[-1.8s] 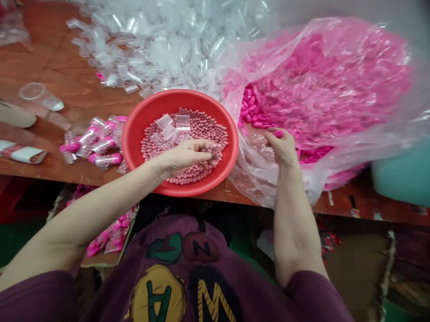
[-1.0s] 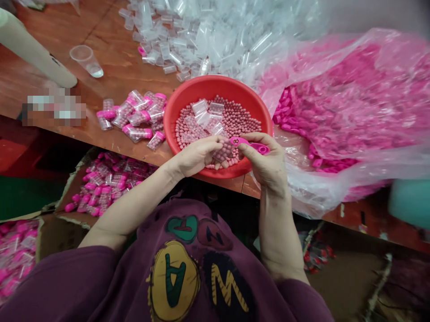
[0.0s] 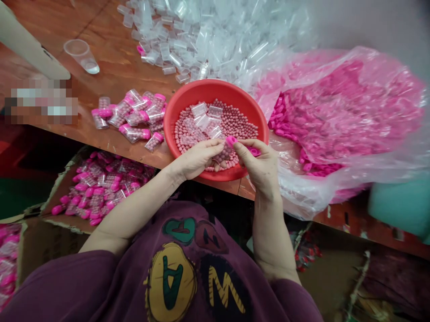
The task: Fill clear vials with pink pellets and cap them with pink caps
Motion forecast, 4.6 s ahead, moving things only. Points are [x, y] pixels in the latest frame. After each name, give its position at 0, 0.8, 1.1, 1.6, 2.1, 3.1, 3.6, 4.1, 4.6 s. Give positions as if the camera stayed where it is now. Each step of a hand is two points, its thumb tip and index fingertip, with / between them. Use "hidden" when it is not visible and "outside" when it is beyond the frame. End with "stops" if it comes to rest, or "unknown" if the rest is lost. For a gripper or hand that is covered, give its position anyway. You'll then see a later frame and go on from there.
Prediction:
clear vial: [224, 151] [226, 150] [225, 149] [227, 151] [223, 148] [222, 149] [220, 150] [181, 130] [143, 110]
pink cap: [230, 141] [239, 138] [231, 141] [233, 143] [228, 139] [225, 138] [222, 141] [183, 121] [146, 100]
left hand: [232, 143]/[228, 150] [231, 143]/[229, 150] [232, 144]/[229, 146] [236, 147]/[233, 145] [235, 145]/[231, 142] stops
right hand: [233, 141]/[233, 143] [240, 140]/[242, 141] [234, 140]/[235, 148] [238, 141]/[239, 150] [232, 139]/[234, 150] [216, 157]/[227, 134] [213, 154]/[220, 137] [226, 133]/[218, 125] [219, 141]/[215, 140]

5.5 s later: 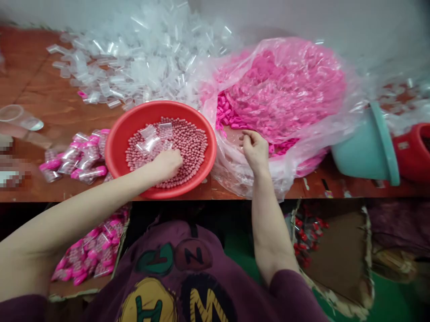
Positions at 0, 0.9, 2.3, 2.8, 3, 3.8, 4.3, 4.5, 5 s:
clear vial: hidden [177, 153] [173, 159] [174, 163] [175, 162] [181, 164] [106, 130] [105, 132] [103, 138]
pink cap: hidden [241, 121] [179, 149] [179, 153] [180, 152] [183, 153] [110, 118] [112, 128] [112, 128]
clear vial: hidden hidden hidden hidden hidden hidden hidden [150, 158] [156, 151]
left hand: [174, 162]/[176, 164] [172, 155]/[180, 149] [168, 154]/[171, 154] [170, 156]/[170, 158] [170, 155]/[171, 157] [171, 157]/[170, 158] [103, 126]/[103, 122] [90, 126]/[75, 117] [151, 155]/[152, 143]
right hand: [244, 136]/[238, 130] [237, 121]/[236, 120] [168, 153]/[163, 148] [170, 157]/[164, 156] [172, 161]/[163, 155] [167, 168]/[167, 145] [155, 153]/[153, 137] [152, 159]/[150, 160] [156, 158]/[157, 152]

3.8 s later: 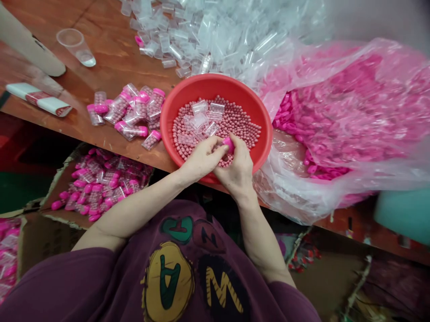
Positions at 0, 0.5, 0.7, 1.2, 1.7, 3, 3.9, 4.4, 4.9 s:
clear vial: [224, 154] [167, 93] [164, 95] [155, 100] stops
pink cap: [228, 143] [171, 81] [165, 92] stops
clear vial: hidden hidden [197, 137] [212, 134] hidden [225, 147] [222, 143] [224, 144] [228, 155]
pink cap: hidden hidden hidden hidden hidden [296, 131] [235, 150] stops
left hand: [226, 145]/[227, 147] [176, 89]/[174, 84] [155, 83]/[142, 68] [203, 136]/[208, 123] [217, 152]/[219, 154] [229, 147]/[234, 144] [235, 152]/[229, 145] [234, 153]/[233, 145] [238, 157]/[232, 156]
right hand: [215, 154]/[226, 131] [211, 136]/[213, 118] [199, 139]/[195, 139] [214, 141]/[213, 135] [239, 148]/[244, 131] [302, 133]/[300, 138] [231, 153]/[231, 147] [234, 154]/[235, 142] [238, 154]/[235, 145]

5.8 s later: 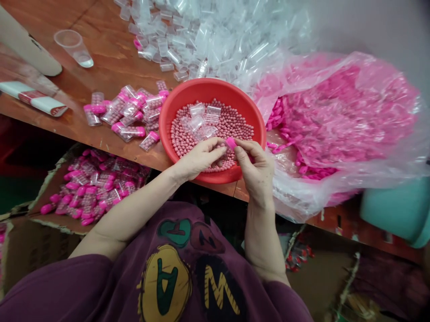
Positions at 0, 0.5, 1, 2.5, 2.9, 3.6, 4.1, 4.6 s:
clear vial: [224, 151] [224, 152] [223, 153] [222, 155] [202, 136] [136, 116] stops
pink cap: [230, 143] [231, 144] [228, 144] [226, 145] [207, 127] [141, 107] stops
clear vial: hidden hidden hidden hidden hidden [211, 132] [218, 130] [227, 136]
left hand: [231, 148]/[231, 147] [230, 150]/[231, 151] [228, 150]/[230, 150] [229, 146]/[229, 149] [206, 127]/[206, 126] unknown
right hand: [234, 147]/[232, 140] [235, 148]/[232, 142] [232, 147]/[228, 142] [213, 156]/[225, 138] [215, 151]/[221, 128] [210, 136]/[209, 133] [222, 132]/[224, 144] [330, 149]/[316, 152]

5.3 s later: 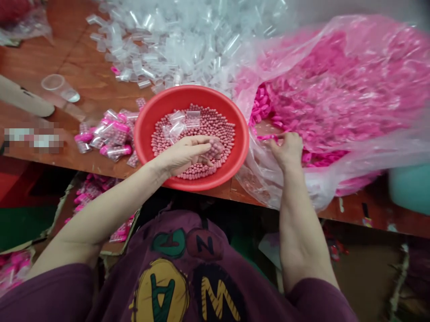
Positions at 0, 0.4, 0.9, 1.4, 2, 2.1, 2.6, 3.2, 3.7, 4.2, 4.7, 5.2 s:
clear vial: [214, 148] [199, 154] [192, 154] [194, 155] [195, 156] [195, 156] [200, 160] [199, 159] [195, 157] [198, 159] [186, 151] [116, 121]
pink cap: [277, 138] [221, 137] [197, 142] [196, 144] [196, 145] [195, 146] [204, 148] [201, 148] [199, 146] [198, 148] [187, 141] [117, 113]
left hand: [215, 146]/[221, 144] [198, 146]/[205, 147] [197, 144]/[198, 149] [198, 145]/[198, 152] [198, 146]/[200, 152] [199, 146]/[199, 151] [205, 154]/[206, 154] [206, 148]/[202, 152] [195, 138]/[198, 149] [202, 151]/[206, 145] [188, 137]/[192, 134] [124, 113]/[115, 101]
right hand: [270, 139]/[276, 139] [220, 144]/[223, 134] [203, 147]/[197, 138] [203, 149]/[195, 143] [204, 153]/[194, 144] [204, 155]/[193, 144] [207, 151]/[210, 143] [193, 160]/[199, 142] [189, 162]/[196, 142] [192, 160]/[195, 139] [185, 164]/[187, 131] [190, 145]/[192, 143]

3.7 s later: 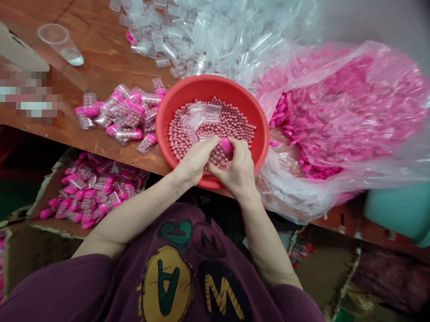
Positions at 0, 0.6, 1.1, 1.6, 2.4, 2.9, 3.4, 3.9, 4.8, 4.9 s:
clear vial: [220, 156] [223, 158] [211, 149] [134, 101] hidden hidden hidden hidden hidden hidden
pink cap: [226, 146] [225, 148] [214, 138] [138, 92] hidden hidden hidden hidden hidden hidden
clear vial: hidden hidden hidden [206, 135] [228, 142] [246, 148] [228, 154] [219, 154] stops
pink cap: hidden hidden hidden hidden hidden [271, 142] [258, 140] [226, 148] [222, 142] [222, 143]
left hand: [226, 137]/[227, 149] [229, 152]/[235, 146] [219, 134]/[223, 132] [147, 93]/[137, 76] [215, 140]/[213, 145] [248, 159]/[250, 157] [231, 156]/[231, 148] [220, 149]/[224, 148] [225, 149]/[225, 145] [224, 149]/[223, 145]
right hand: [210, 160]/[223, 140] [214, 158]/[224, 137] [207, 161]/[214, 127] [207, 141]/[208, 139] [284, 141]/[278, 137] [273, 144]/[269, 145] [257, 142]/[255, 135] [229, 150]/[224, 146] [229, 146]/[221, 141] [228, 148]/[220, 142]

